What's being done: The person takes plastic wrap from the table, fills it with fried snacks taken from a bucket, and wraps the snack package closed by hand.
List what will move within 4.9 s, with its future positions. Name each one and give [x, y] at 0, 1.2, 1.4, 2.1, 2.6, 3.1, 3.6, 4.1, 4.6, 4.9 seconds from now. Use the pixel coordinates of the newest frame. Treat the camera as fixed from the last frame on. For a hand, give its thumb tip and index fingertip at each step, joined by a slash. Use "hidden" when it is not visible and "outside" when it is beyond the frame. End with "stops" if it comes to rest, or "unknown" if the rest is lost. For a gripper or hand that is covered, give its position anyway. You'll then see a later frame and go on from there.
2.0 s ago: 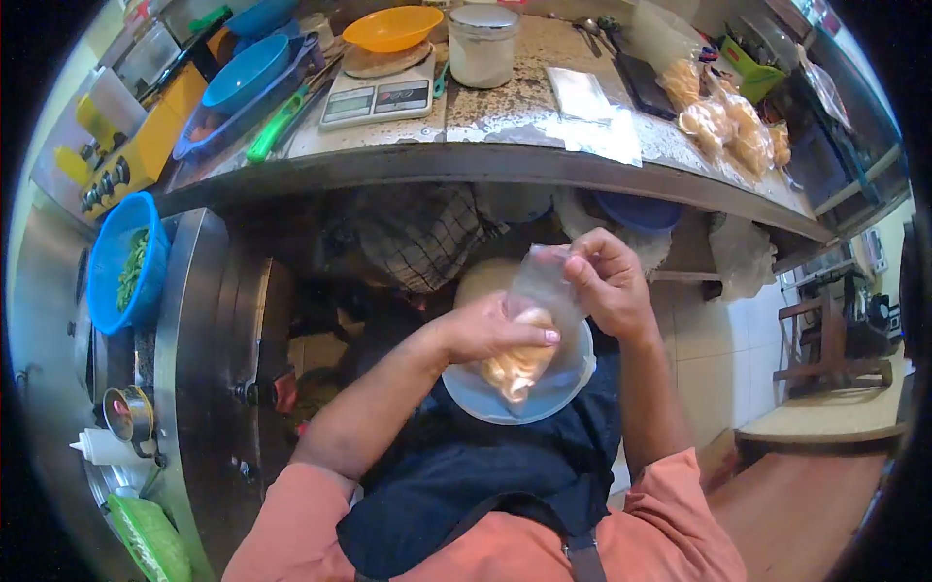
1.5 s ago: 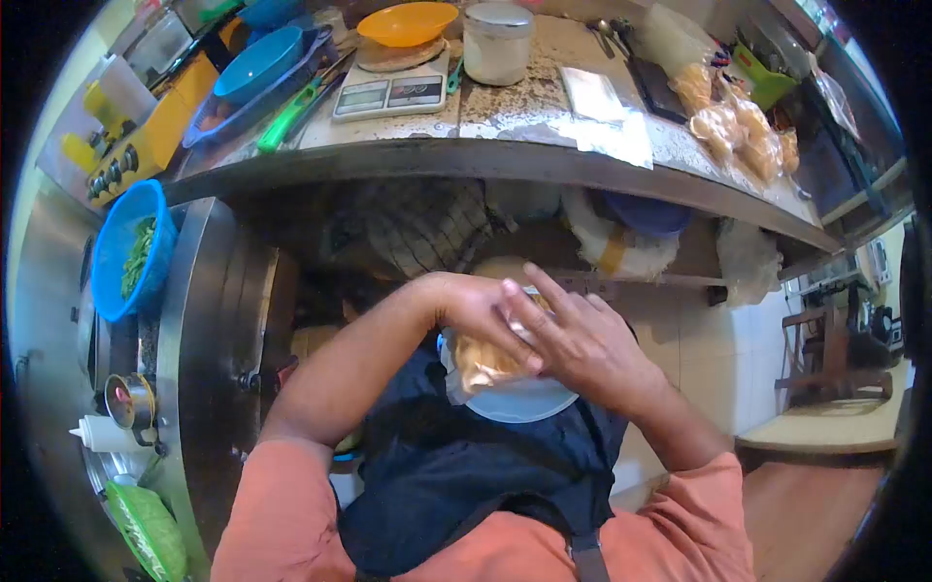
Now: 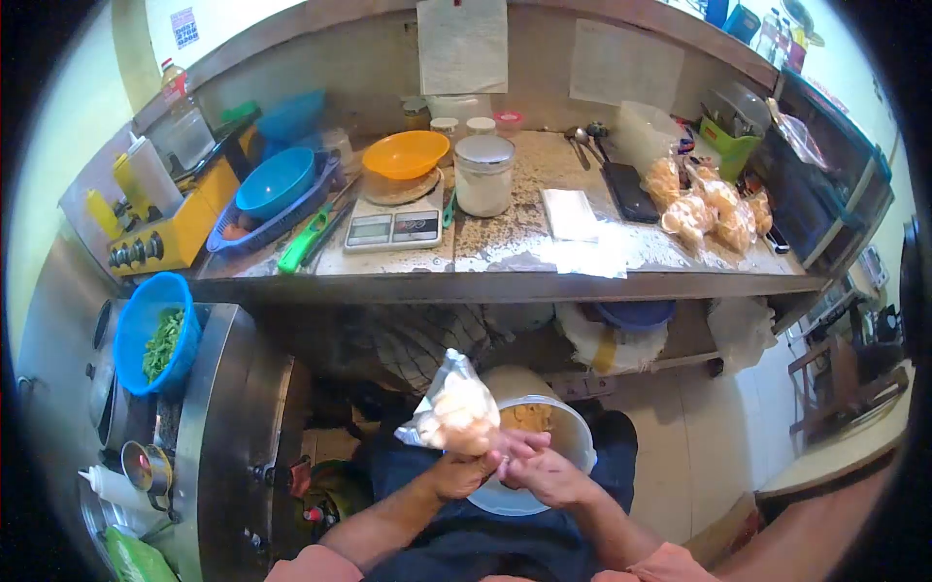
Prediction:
clear plastic bag of fried snacks: [457, 413] [529, 436] [530, 441] [524, 439] [523, 443] [523, 447] [522, 455] [514, 463] [517, 468] [518, 476]
left hand: [498, 457]/[532, 455] [537, 446]/[530, 443] [542, 436]/[537, 434] [530, 419]/[537, 411] [531, 423]/[537, 413] [528, 435]/[526, 425] stops
right hand: [498, 478]/[487, 477] [547, 444]/[554, 433] [544, 446]/[548, 434] [540, 415]/[545, 416] [537, 424]/[538, 418] [537, 440]/[535, 437] [542, 430]/[536, 431] [540, 434]/[538, 427] [534, 441]/[537, 429] [523, 435]/[535, 433]

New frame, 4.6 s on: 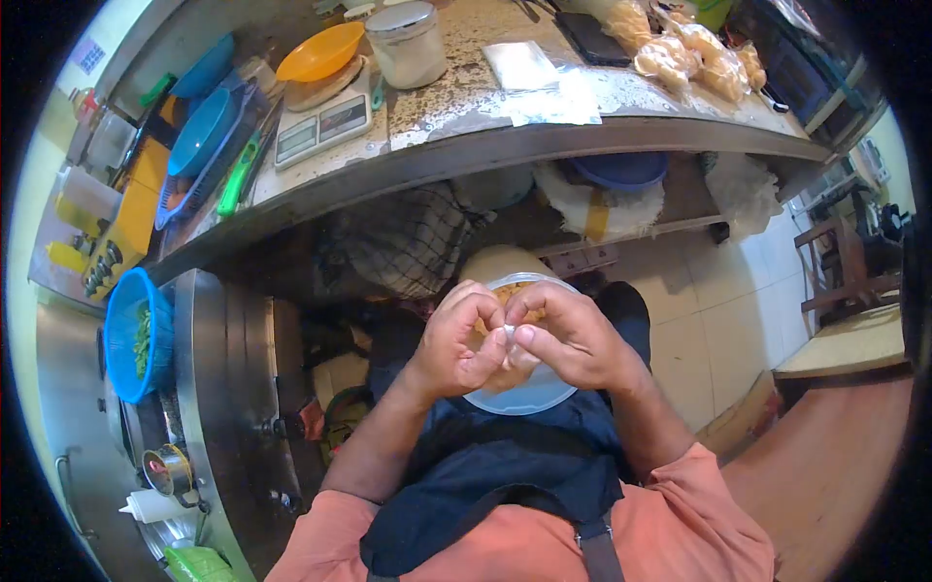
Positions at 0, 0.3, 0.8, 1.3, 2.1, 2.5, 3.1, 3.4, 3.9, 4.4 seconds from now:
clear plastic bag of fried snacks: [510, 367] [510, 376] [536, 340] [660, 49] [669, 62] stops
left hand: [506, 334]/[494, 324] [509, 334]/[496, 322] [496, 313]/[480, 305] [471, 116]/[464, 96] [504, 125]/[475, 86] [502, 129]/[474, 90] [501, 128]/[472, 90] [500, 129]/[470, 92] [443, 337]/[431, 316] [439, 357]/[432, 348]
right hand: [515, 335]/[516, 319] [503, 328]/[516, 324] [543, 316]/[544, 305] [648, 18]/outside [578, 41]/[593, 20] [580, 40]/[597, 21] [581, 52]/[620, 23] [585, 56]/[613, 20] [562, 315]/[566, 305] [504, 301]/[504, 294]

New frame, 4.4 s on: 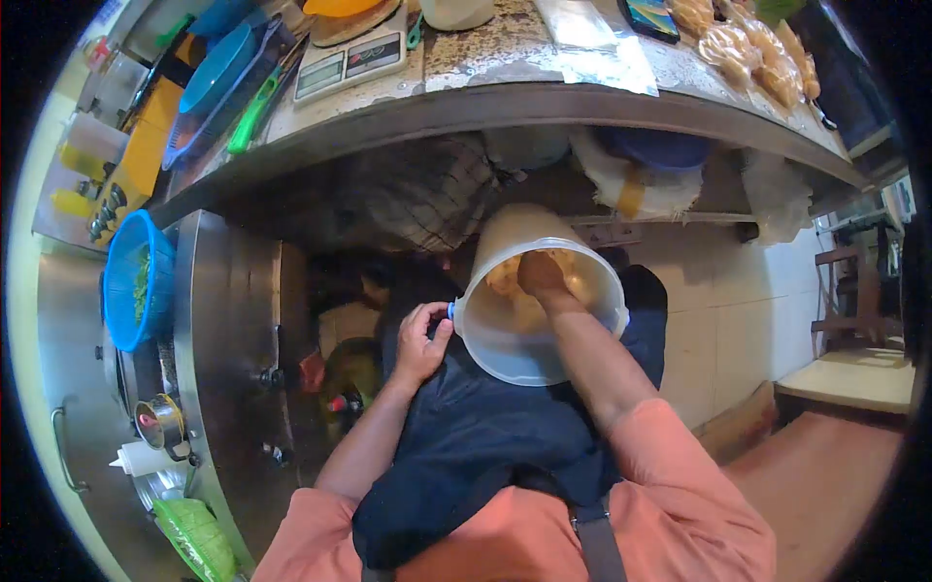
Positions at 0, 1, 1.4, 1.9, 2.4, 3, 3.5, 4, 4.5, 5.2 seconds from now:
left hand: [452, 319]/[446, 309] [456, 321]/[448, 311] [456, 321]/[447, 309] [457, 321]/[447, 310] [457, 322]/[448, 310] [454, 323]/[448, 311] [447, 315]/[444, 304] [534, 128]/[528, 96] [585, 55]/[574, 27] [563, 40]/[547, 29]
right hand: [525, 267]/[526, 259] [504, 288]/[501, 280] [505, 296]/[505, 281] [509, 278]/[506, 273] [529, 286]/[528, 280] [487, 258]/[492, 255] [488, 259]/[491, 250] [522, 333]/[519, 317] unknown

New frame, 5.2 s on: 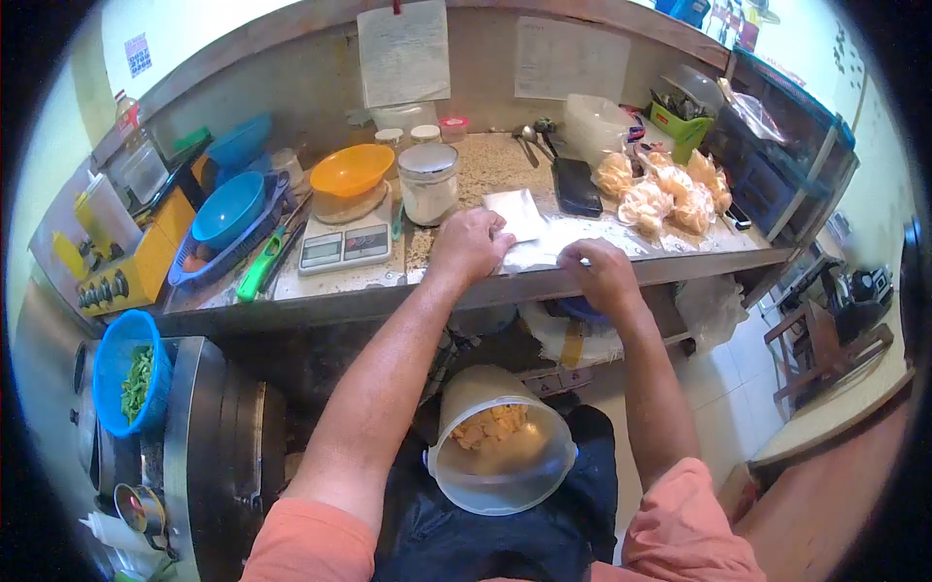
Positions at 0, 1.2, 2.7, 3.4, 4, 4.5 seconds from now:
clear plastic bag: [542, 253] [607, 325] [497, 488] [494, 470] stops
stack of folded plastic bags: [515, 215] [499, 202] [503, 214] stops
left hand: [510, 238]/[498, 227] [487, 213]/[477, 212] [480, 508]/[481, 497] [484, 472]/[486, 461] [493, 479]/[490, 479] [483, 472]/[477, 467]
right hand: [564, 264]/[564, 259] [655, 344]/[643, 325] [512, 507]/[490, 450] [507, 479]/[519, 470] [492, 491]/[508, 485] [497, 477]/[506, 468]

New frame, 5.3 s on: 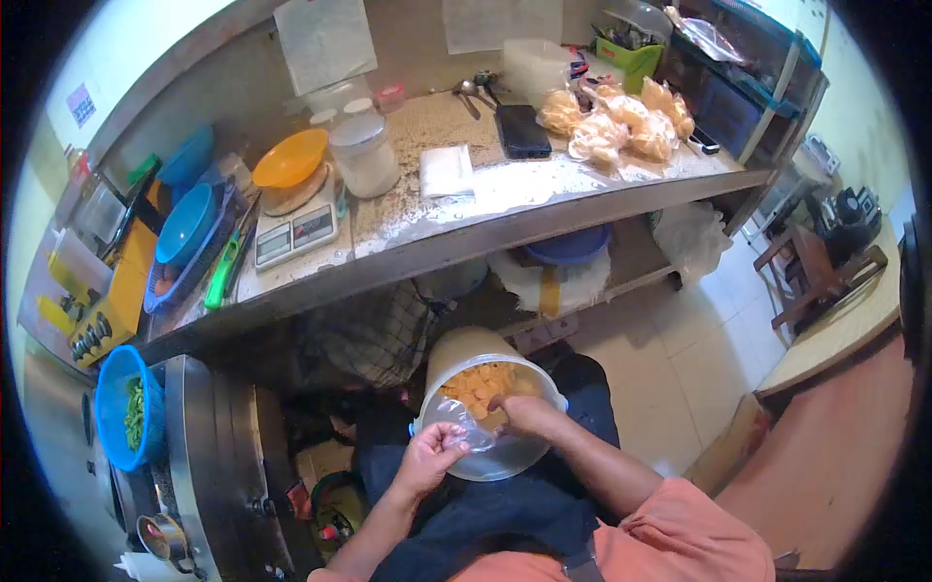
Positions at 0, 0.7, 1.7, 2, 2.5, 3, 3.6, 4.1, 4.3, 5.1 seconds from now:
clear plastic bag: [457, 423] [481, 429] [475, 428] [473, 420] [477, 426] [473, 421] [477, 426] [477, 427] [477, 435] [467, 467]
handful of fried snacks: hidden hidden [498, 425] [495, 423] [501, 412] [486, 414] [486, 423] [486, 430] [478, 433] [460, 446]
left hand: [464, 442]/[461, 436] [471, 428]/[469, 430] [475, 426]/[468, 421] [478, 422]/[472, 416] [473, 420]/[469, 418] [474, 424]/[467, 418] [469, 421]/[475, 417] [467, 422]/[470, 415] [478, 434]/[472, 424] [466, 463]/[458, 465]
right hand: [493, 433]/[488, 409] [479, 417]/[473, 409] [499, 433]/[494, 413] [493, 430]/[486, 415] [500, 397]/[499, 384] [496, 406]/[488, 389] [484, 415]/[485, 393] [488, 413]/[480, 385] [492, 430]/[481, 398] [473, 415]/[470, 394]

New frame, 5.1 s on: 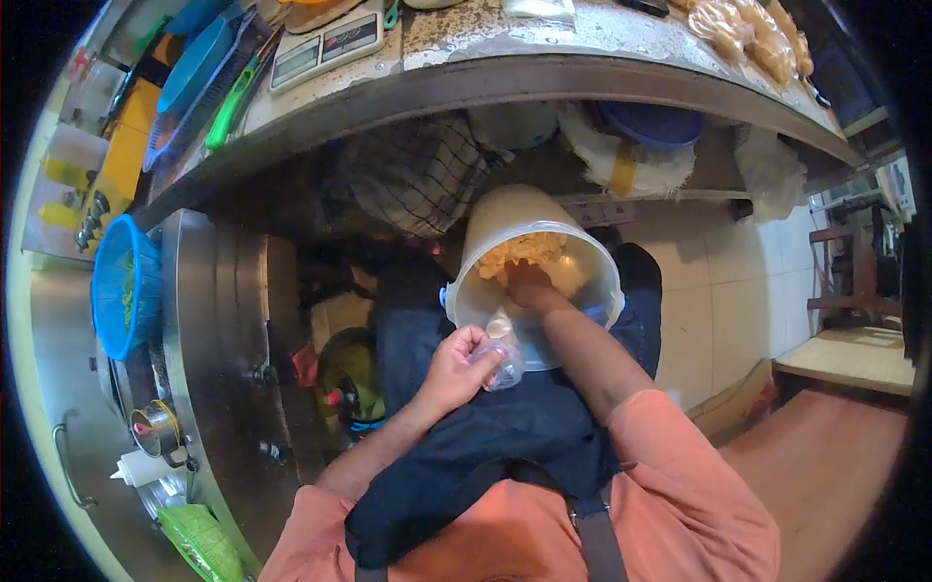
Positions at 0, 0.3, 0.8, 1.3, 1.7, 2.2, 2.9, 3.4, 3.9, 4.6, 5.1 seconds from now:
clear plastic bag: [501, 355] [510, 350] [523, 308] [530, 305] [525, 303] [525, 294] [520, 303] [518, 306] [521, 304] [514, 312] [485, 350]
handful of fried snacks: hidden hidden [570, 294] [562, 305] [561, 296] [564, 281] [557, 293] [562, 299] [559, 303] [514, 317] [485, 325]
left hand: [501, 351]/[491, 351] [507, 344]/[501, 343] [515, 303]/[511, 295] [519, 302]/[516, 292] [516, 301]/[514, 289] [514, 301]/[507, 286] [518, 307]/[512, 291] [521, 311]/[509, 291] [518, 312]/[509, 291] [502, 312]/[496, 296] [476, 348]/[468, 344]
right hand: [510, 286]/[512, 261] [521, 301]/[524, 292] [588, 272]/[576, 265] [545, 319]/[559, 296] [545, 315]/[545, 280] [561, 290]/[560, 264] [538, 301]/[541, 286] [550, 311]/[550, 291] [544, 319]/[550, 286] [560, 294]/[557, 275] [511, 286]/[510, 259]

